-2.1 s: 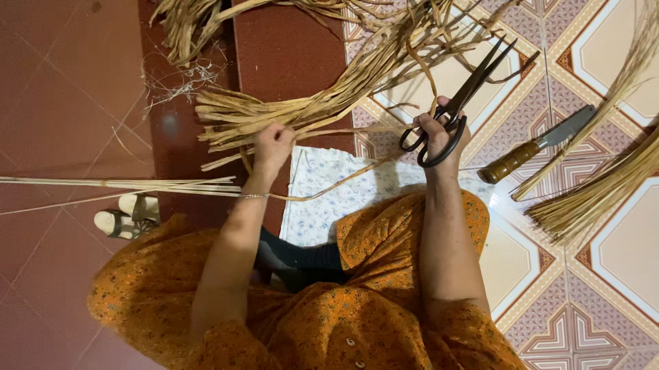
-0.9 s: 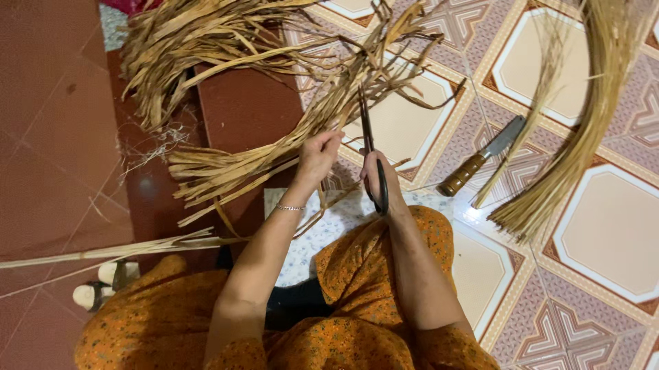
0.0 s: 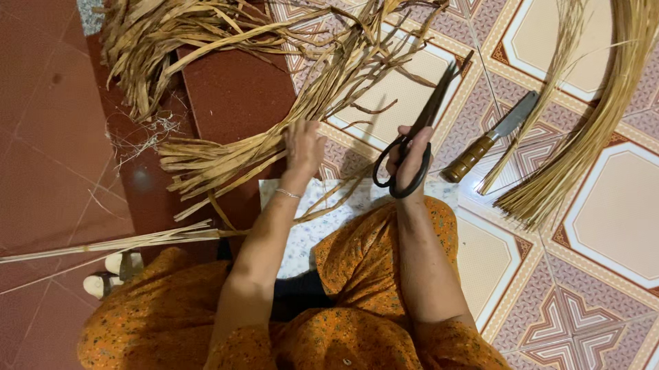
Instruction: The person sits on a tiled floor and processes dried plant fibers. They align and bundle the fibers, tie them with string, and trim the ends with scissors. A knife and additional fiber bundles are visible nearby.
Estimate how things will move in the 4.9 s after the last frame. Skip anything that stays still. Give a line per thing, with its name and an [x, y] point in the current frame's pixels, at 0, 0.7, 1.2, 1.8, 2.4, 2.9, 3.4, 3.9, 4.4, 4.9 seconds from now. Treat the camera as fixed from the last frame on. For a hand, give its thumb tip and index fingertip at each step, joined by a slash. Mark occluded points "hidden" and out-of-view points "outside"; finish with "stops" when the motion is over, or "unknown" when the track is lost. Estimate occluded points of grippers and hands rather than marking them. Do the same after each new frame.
large black scissors: [418, 132] [400, 128] [382, 131] [388, 127] [403, 134] [371, 138] [359, 142] [385, 136] [375, 138] [438, 139]
dried fiber strand: hidden [300, 115] [325, 145] [346, 193] [349, 179] [324, 209] [324, 209] hidden hidden hidden
dried fiber strand: hidden hidden hidden hidden hidden [304, 118] [314, 134] [351, 133] [331, 127] [359, 146]
left hand: [327, 140]/[322, 129] [299, 118]/[297, 114] [315, 161]/[319, 152] [324, 227]/[326, 227] [360, 142]/[349, 142] [306, 123]/[308, 117] [311, 139]/[315, 136] [350, 134]/[353, 131] [331, 133]/[333, 129] [353, 148]/[354, 138]
right hand: [430, 131]/[402, 131] [411, 122]/[383, 132] [366, 130]/[365, 137] [361, 141]/[372, 122] [395, 133]/[386, 136] [372, 136]/[361, 143] [362, 143]/[350, 148] [393, 133]/[370, 143] [385, 137]/[362, 142] [461, 140]/[421, 131]

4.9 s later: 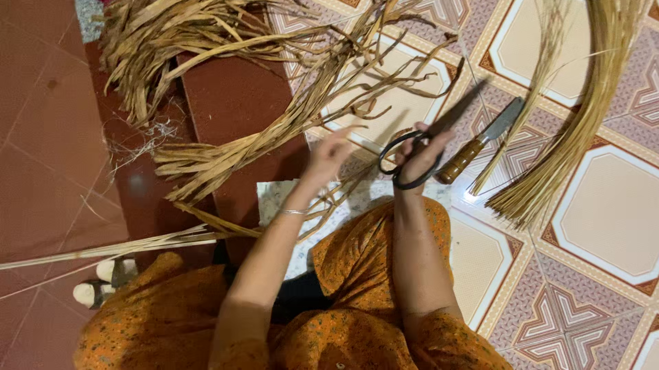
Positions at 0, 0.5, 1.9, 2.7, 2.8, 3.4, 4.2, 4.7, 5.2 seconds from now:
large black scissors: [431, 135] [428, 124] [391, 134] [399, 131] [402, 131] [372, 138] [418, 134] [377, 140] [369, 130]
dried fiber strand: [355, 144] [359, 184] hidden hidden hidden hidden hidden hidden hidden
dried fiber strand: hidden hidden [332, 100] [341, 134] [328, 115] [328, 105] [341, 155] hidden hidden
left hand: [349, 147]/[350, 137] [353, 184]/[350, 184] [328, 101]/[333, 106] [337, 126]/[337, 132] [328, 116]/[334, 117] [326, 109]/[329, 106] [350, 141]/[350, 130] [322, 115]/[321, 117] [327, 121]/[329, 109]
right hand: [453, 135]/[415, 128] [450, 124]/[411, 122] [405, 131]/[376, 135] [413, 131]/[384, 131] [413, 132]/[385, 130] [383, 141]/[361, 141] [430, 130]/[400, 132] [381, 129]/[364, 147] [380, 131]/[361, 139]

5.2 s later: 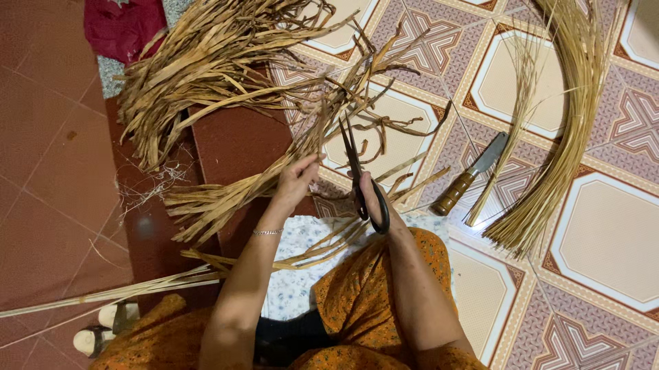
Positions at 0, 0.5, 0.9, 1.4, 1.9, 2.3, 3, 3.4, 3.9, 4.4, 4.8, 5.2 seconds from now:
large black scissors: [356, 173] [364, 176] [368, 177] [364, 185] [394, 182] [365, 197] [356, 187] [370, 182] [343, 202] [332, 216] [375, 193] [357, 208]
slim bundle of flat dried fibers: [275, 175] [275, 175] [275, 175] [275, 175] [275, 175] [275, 175] [251, 214] [251, 208] stops
dried fiber strand: [317, 156] [325, 168] [310, 175] [299, 173] [299, 216] [287, 226] [287, 226] [287, 226] hidden hidden hidden hidden
dried fiber strand: hidden hidden hidden hidden hidden hidden hidden hidden [267, 181] [288, 214] [310, 213] [315, 221]
left hand: [317, 166]/[319, 155] [329, 168]/[332, 161] [323, 165]/[325, 159] [316, 166]/[317, 162] [327, 205]/[325, 190] [275, 217]/[250, 179] [241, 253]/[227, 228] [272, 194]/[266, 188] [269, 185]/[268, 183] [287, 216]/[288, 215] [308, 223]/[307, 216] [304, 225]/[300, 223]
right hand: [366, 173]/[350, 181] [373, 187]/[357, 170] [371, 187]/[361, 171] [370, 195]/[355, 181] [403, 182]/[377, 182] [364, 189]/[358, 207] [350, 176]/[355, 194] [369, 168]/[363, 187] [348, 200]/[342, 212] [332, 224]/[334, 217] [377, 195]/[361, 201] [364, 199]/[345, 212]

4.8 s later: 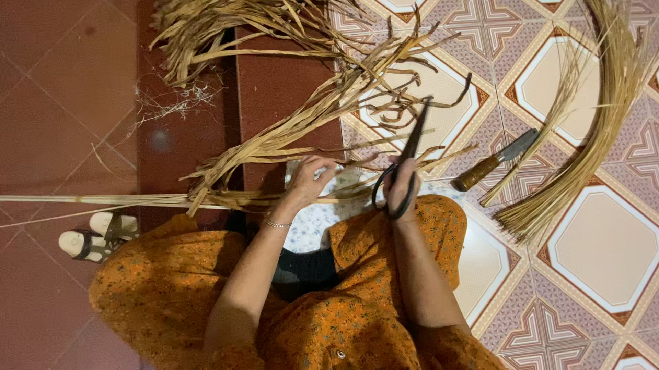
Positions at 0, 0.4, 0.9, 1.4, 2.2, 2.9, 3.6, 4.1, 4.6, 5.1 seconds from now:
large black scissors: [408, 159] [387, 168] [384, 171] [371, 167] [348, 155] [413, 155] [365, 171] [428, 154] [384, 150] [362, 157]
dried fiber strand: hidden hidden hidden [317, 129] [310, 148] [334, 139] [329, 123] [353, 148] hidden hidden
dried fiber strand: hidden hidden hidden hidden hidden hidden hidden hidden [315, 107] [304, 87]
left hand: [330, 172]/[330, 167] [320, 176]/[315, 173] [311, 141]/[311, 131] [315, 134]/[310, 127] [304, 157]/[307, 148] [327, 145]/[332, 141] [329, 131]/[331, 126] [350, 155]/[352, 141] [320, 117]/[320, 107] [303, 99]/[301, 87]
right hand: [411, 161]/[390, 165] [400, 160]/[372, 171] [390, 165]/[369, 176] [376, 168]/[362, 182] [349, 165]/[350, 143] [419, 170]/[398, 148] [369, 187]/[363, 169] [432, 163]/[409, 148] [384, 152]/[373, 153] [365, 164]/[354, 158]

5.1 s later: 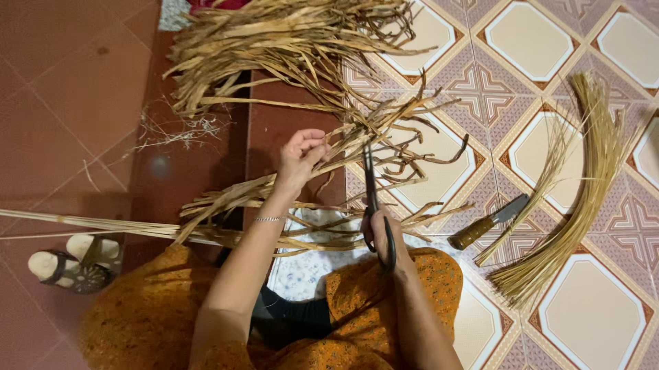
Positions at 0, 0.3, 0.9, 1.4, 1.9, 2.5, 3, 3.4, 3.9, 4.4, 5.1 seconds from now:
large black scissors: [373, 203] [360, 212] [371, 217] [443, 213] [429, 223] [420, 224] [372, 229] [358, 221] [335, 219] [341, 221] [428, 218]
dried fiber strand: [326, 138] [329, 159] [341, 175] [340, 194] hidden hidden hidden hidden hidden hidden hidden
dried fiber strand: hidden hidden hidden hidden hidden [334, 165] [334, 166] [316, 185] [291, 176] [300, 181] [344, 194]
left hand: [324, 148]/[323, 138] [331, 169]/[324, 153] [337, 182]/[338, 178] [341, 197]/[341, 198] [341, 183]/[340, 175] [333, 173]/[332, 171] [332, 172]/[331, 174] [311, 180]/[315, 183] [288, 182]/[293, 175] [297, 182]/[301, 183] [342, 195]/[339, 191]
right hand: [377, 210]/[364, 204] [364, 227]/[361, 207] [373, 229]/[370, 216] [452, 219]/[417, 209] [459, 224]/[408, 213] [441, 228]/[401, 219] [383, 236]/[363, 236] [359, 236]/[362, 209] [335, 230]/[337, 210] [341, 230]/[343, 212] [437, 225]/[410, 210]

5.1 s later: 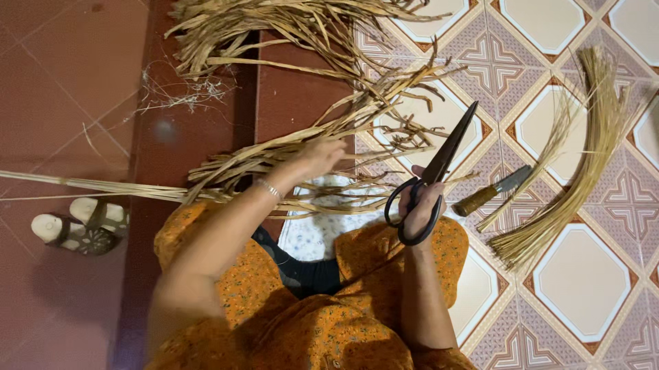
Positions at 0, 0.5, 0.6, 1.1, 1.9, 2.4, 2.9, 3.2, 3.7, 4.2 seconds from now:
large black scissors: [431, 177] [418, 173] [412, 174] [360, 194] [412, 221] [455, 228] [481, 226] [522, 230] [478, 191] [423, 187]
dried fiber strand: hidden [311, 116] [312, 111] [300, 115] [342, 144] [360, 161] [364, 173] [360, 155] [345, 149] hidden
left hand: [343, 155]/[340, 152] [310, 125]/[311, 118] [308, 117]/[308, 113] [296, 126]/[306, 115] [340, 161]/[346, 139] [351, 177]/[357, 155] [351, 187]/[360, 170] [356, 168]/[362, 152] [345, 156]/[341, 149] [327, 128]/[326, 129]
right hand: [441, 182]/[413, 169] [422, 180]/[402, 181] [415, 181]/[395, 183] [378, 204]/[350, 197] [418, 250]/[404, 206] [475, 255]/[440, 203] [497, 253]/[459, 209] [538, 260]/[486, 205] [491, 204]/[456, 180] [429, 192]/[408, 185]

